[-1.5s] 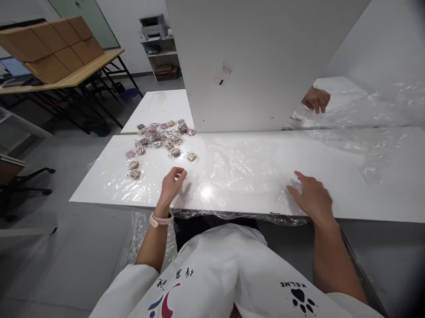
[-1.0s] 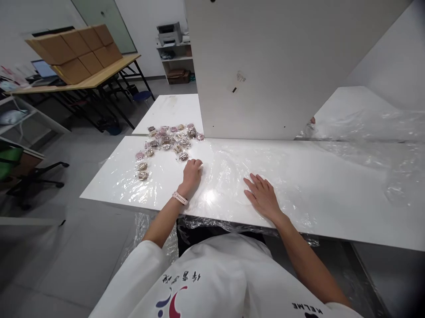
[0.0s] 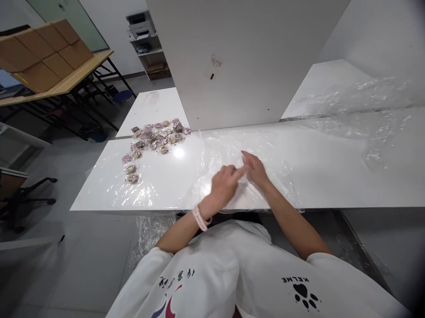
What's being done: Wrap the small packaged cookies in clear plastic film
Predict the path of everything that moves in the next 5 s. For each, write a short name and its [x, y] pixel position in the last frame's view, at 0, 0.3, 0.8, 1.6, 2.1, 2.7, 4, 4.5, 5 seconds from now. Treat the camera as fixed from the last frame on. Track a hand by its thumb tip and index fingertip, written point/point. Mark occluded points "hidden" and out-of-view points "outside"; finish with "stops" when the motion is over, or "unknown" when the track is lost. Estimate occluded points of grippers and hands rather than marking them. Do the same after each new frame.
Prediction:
clear plastic film sheet: [239, 170] [239, 170] [242, 176] [261, 174] [251, 168] [247, 166] [246, 167] [247, 174] [251, 168]
pair of small packaged cookies: [235, 175] [249, 188] [249, 188] [251, 189] [253, 190] [251, 188] [247, 187] [249, 193] [251, 192]
left hand: [227, 176]/[241, 166] [242, 204]/[241, 178] [182, 208]/[185, 206] unknown
right hand: [243, 158]/[239, 152] [263, 162]/[256, 156] [254, 214]/[257, 193] [263, 209]/[266, 190] [265, 189]/[257, 187] [254, 178]/[254, 186] [264, 153]/[270, 152] [235, 148]/[235, 147] [264, 181]/[259, 172]

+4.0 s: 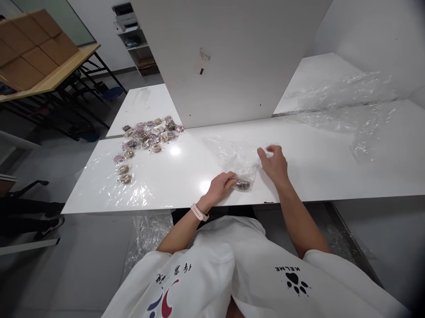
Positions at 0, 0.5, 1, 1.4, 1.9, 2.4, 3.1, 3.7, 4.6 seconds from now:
clear plastic film sheet: [239, 163] [240, 170] [243, 164] [244, 163] [234, 162] [232, 164] [229, 163] [235, 158] hidden
pair of small packaged cookies: [240, 184] [242, 190] [244, 188] [239, 184] [236, 181] [236, 177] [230, 168] [235, 159] hidden
left hand: [237, 179]/[237, 181] [239, 184]/[239, 185] [240, 179]/[238, 183] [241, 189]/[240, 180] [239, 185]/[235, 182] [232, 175]/[232, 173] [227, 165]/[221, 153] [233, 158]/[232, 154] [229, 163]/[229, 156]
right hand: [256, 149]/[262, 148] [228, 144]/[228, 144] [256, 177]/[251, 169] [245, 188]/[239, 181] [244, 178]/[239, 181] [238, 179]/[234, 171] [234, 167]/[231, 165] [237, 156]/[236, 154] unknown

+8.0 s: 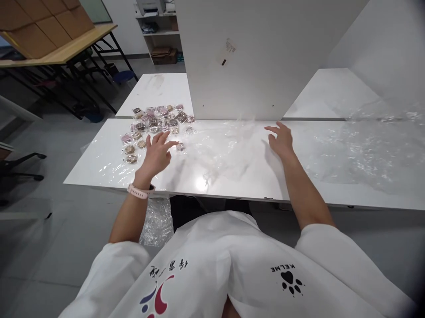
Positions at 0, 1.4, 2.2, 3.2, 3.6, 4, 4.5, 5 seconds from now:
clear plastic film sheet: [222, 152] [222, 152] [231, 156] [217, 156] [217, 156] [222, 157] stops
pair of small packaged cookies: [185, 139] [185, 124] [233, 162] [223, 171] [222, 172] [218, 173] [216, 168] [215, 158]
left hand: [172, 152]/[180, 148] [194, 131]/[193, 127] [243, 180]/[244, 164] [209, 188]/[209, 190] [222, 191]/[222, 175] [202, 176]/[205, 174] [206, 177]/[210, 167] [204, 150]/[201, 149]
right hand: [269, 133]/[264, 130] [223, 168]/[220, 157] [269, 161]/[267, 155] [215, 152]/[214, 150] [233, 181]/[224, 168] [234, 166]/[230, 170] [226, 175]/[222, 167] [226, 153]/[224, 151]

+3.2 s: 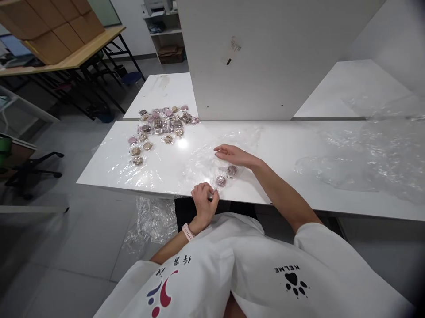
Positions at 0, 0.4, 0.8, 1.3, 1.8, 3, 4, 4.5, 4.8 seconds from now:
clear plastic film sheet: [219, 163] [220, 163] [225, 163] [227, 165] [227, 161] [239, 158] [218, 156] [212, 148] [247, 144]
pair of small packaged cookies: [226, 176] [225, 176] [221, 178] [220, 173] [219, 162] [227, 161] [218, 158] [212, 149] [247, 145]
left hand: [213, 192]/[212, 194] [226, 196]/[226, 180] [206, 180]/[209, 178] [210, 181]/[214, 171] [208, 154]/[205, 152] [220, 164]/[224, 160] [217, 162]/[215, 159] [212, 144]/[211, 144] [214, 159]/[214, 152]
right hand: [219, 156]/[217, 153] [237, 186]/[228, 172] [239, 171]/[235, 174] [230, 180]/[226, 170] [231, 156]/[228, 154] [249, 168]/[252, 167] [227, 160]/[221, 159] [217, 160]/[212, 150] [250, 144]/[247, 141]

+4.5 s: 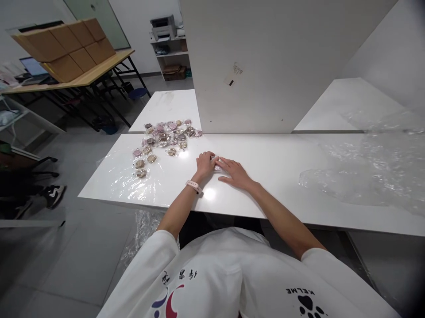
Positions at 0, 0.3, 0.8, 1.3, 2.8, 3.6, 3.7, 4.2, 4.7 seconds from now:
clear plastic film sheet: [216, 161] [251, 158] [279, 141] [305, 126] hidden hidden hidden hidden hidden
pair of small packaged cookies: [216, 161] [251, 158] [279, 141] [305, 126] hidden hidden hidden hidden hidden
left hand: [216, 156]/[215, 156] [218, 171]/[217, 163] [222, 174]/[221, 163] [223, 174]/[222, 164] [206, 181]/[198, 168] [208, 162]/[209, 152] [193, 150]/[191, 142] [188, 153]/[188, 146] [182, 156]/[184, 144]
right hand: [221, 172]/[215, 162] [254, 156]/[250, 153] [294, 123]/[296, 119] [295, 182]/[293, 183] [289, 180]/[297, 179] [252, 180]/[257, 169] [253, 179]/[258, 169] [253, 171]/[260, 164] [245, 177]/[245, 167]

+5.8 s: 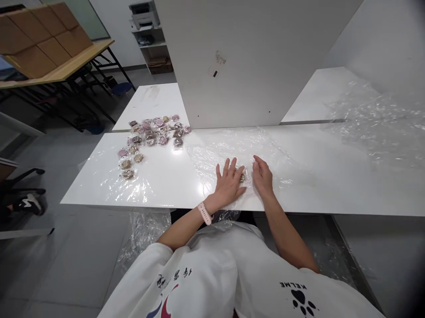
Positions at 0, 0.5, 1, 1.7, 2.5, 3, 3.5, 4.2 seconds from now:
clear plastic film sheet: [239, 166] [237, 165] [247, 164] [241, 162] [240, 162] [240, 164] [237, 167] [250, 183]
pair of small packaged cookies: [240, 178] [233, 176] [236, 176] [239, 177] [238, 173] [239, 170] [236, 166] [241, 185]
left hand: [246, 190]/[246, 171] [200, 204]/[208, 205] [253, 171]/[254, 172] [230, 181]/[237, 170] [231, 178]/[234, 170] [231, 169]/[235, 165] [224, 162]/[227, 159] [234, 189]/[239, 181]
right hand: [256, 164]/[254, 157] [232, 187]/[227, 176] [272, 179]/[265, 170] [249, 180]/[242, 177] [245, 180]/[242, 171] [243, 169]/[243, 163] [244, 164]/[242, 165] [244, 190]/[233, 188]

